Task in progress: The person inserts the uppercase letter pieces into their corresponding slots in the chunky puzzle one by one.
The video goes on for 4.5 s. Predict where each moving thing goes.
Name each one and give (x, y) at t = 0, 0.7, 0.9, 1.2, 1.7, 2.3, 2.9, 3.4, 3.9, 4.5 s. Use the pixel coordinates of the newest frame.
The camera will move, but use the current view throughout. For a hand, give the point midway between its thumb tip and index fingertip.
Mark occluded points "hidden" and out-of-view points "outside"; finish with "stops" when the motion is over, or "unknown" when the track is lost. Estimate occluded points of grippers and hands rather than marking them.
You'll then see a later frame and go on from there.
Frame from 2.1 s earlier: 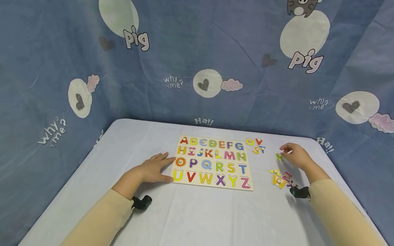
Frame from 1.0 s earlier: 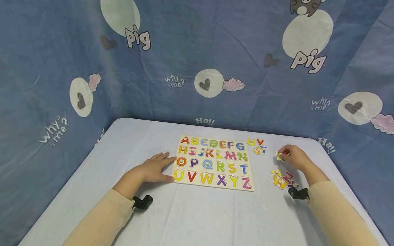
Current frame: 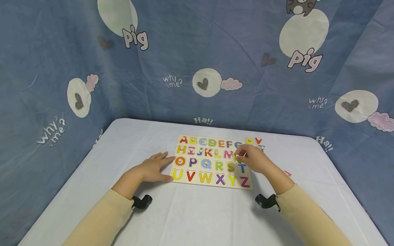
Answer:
green letter R piece: (235, 158) (218, 165) stops
yellow letter S piece: (255, 149) (255, 149) (255, 149) (255, 149) (255, 149) (255, 149) (255, 149) (255, 149) (254, 150) (239, 161)
right hand: (230, 157) (212, 163) (211, 163) (211, 163) (223, 152) (246, 146) (252, 147) (248, 149) (246, 148) (231, 159)

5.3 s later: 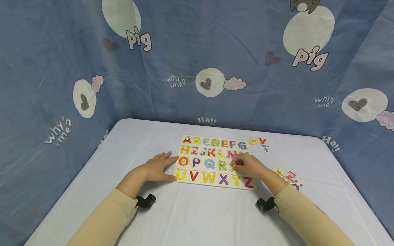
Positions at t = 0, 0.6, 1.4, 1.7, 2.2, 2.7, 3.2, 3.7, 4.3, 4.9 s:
blue letter T piece: (266, 148) (266, 148) (266, 148) (266, 148) (266, 149) (267, 150) (265, 151) (254, 160) (246, 167) (246, 167)
right hand: (226, 167) (228, 166) (256, 145) (261, 144) (259, 147) (259, 149) (257, 150) (247, 158) (239, 167) (238, 167)

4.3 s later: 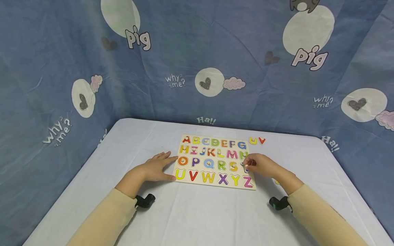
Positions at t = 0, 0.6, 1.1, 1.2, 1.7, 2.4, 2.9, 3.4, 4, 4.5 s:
yellow letter U piece: (253, 141) (253, 141) (253, 141) (253, 141) (252, 141) (251, 143) (252, 142) (240, 144) (213, 157) (188, 169)
right hand: (239, 167) (238, 167) (247, 148) (248, 144) (248, 139) (246, 142) (245, 140) (234, 144) (207, 158) (182, 169)

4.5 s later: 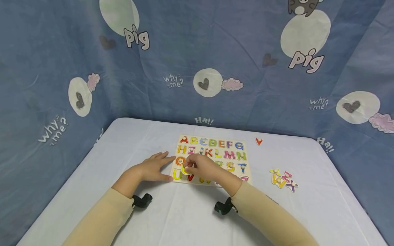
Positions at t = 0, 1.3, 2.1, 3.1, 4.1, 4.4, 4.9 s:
yellow letter U piece: (186, 169) (177, 174) stops
red letter V piece: (259, 141) (259, 141) (259, 141) (258, 141) (255, 145) (249, 148) (228, 155)
right hand: (180, 169) (182, 164) (244, 133) (251, 140) (248, 144) (242, 147) (221, 155)

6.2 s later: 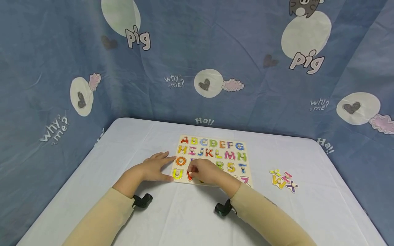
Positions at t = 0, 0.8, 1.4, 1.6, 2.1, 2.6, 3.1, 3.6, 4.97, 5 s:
orange-yellow letter W piece: (278, 182) (278, 182) (278, 182) (278, 182) (278, 182) (277, 180) (275, 178) (257, 172) (203, 176) (203, 176)
right hand: (184, 174) (209, 165) (248, 166) (258, 170) (269, 178) (271, 182) (269, 181) (250, 175) (199, 177) (199, 177)

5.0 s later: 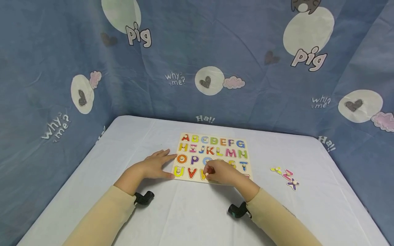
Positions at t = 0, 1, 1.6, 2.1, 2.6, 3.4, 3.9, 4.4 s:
purple letter X piece: (293, 184) (293, 184) (293, 184) (293, 184) (294, 184) (293, 183) (276, 177) (248, 176)
right hand: (200, 175) (230, 168) (265, 172) (281, 179) (286, 182) (284, 182) (266, 176) (240, 175)

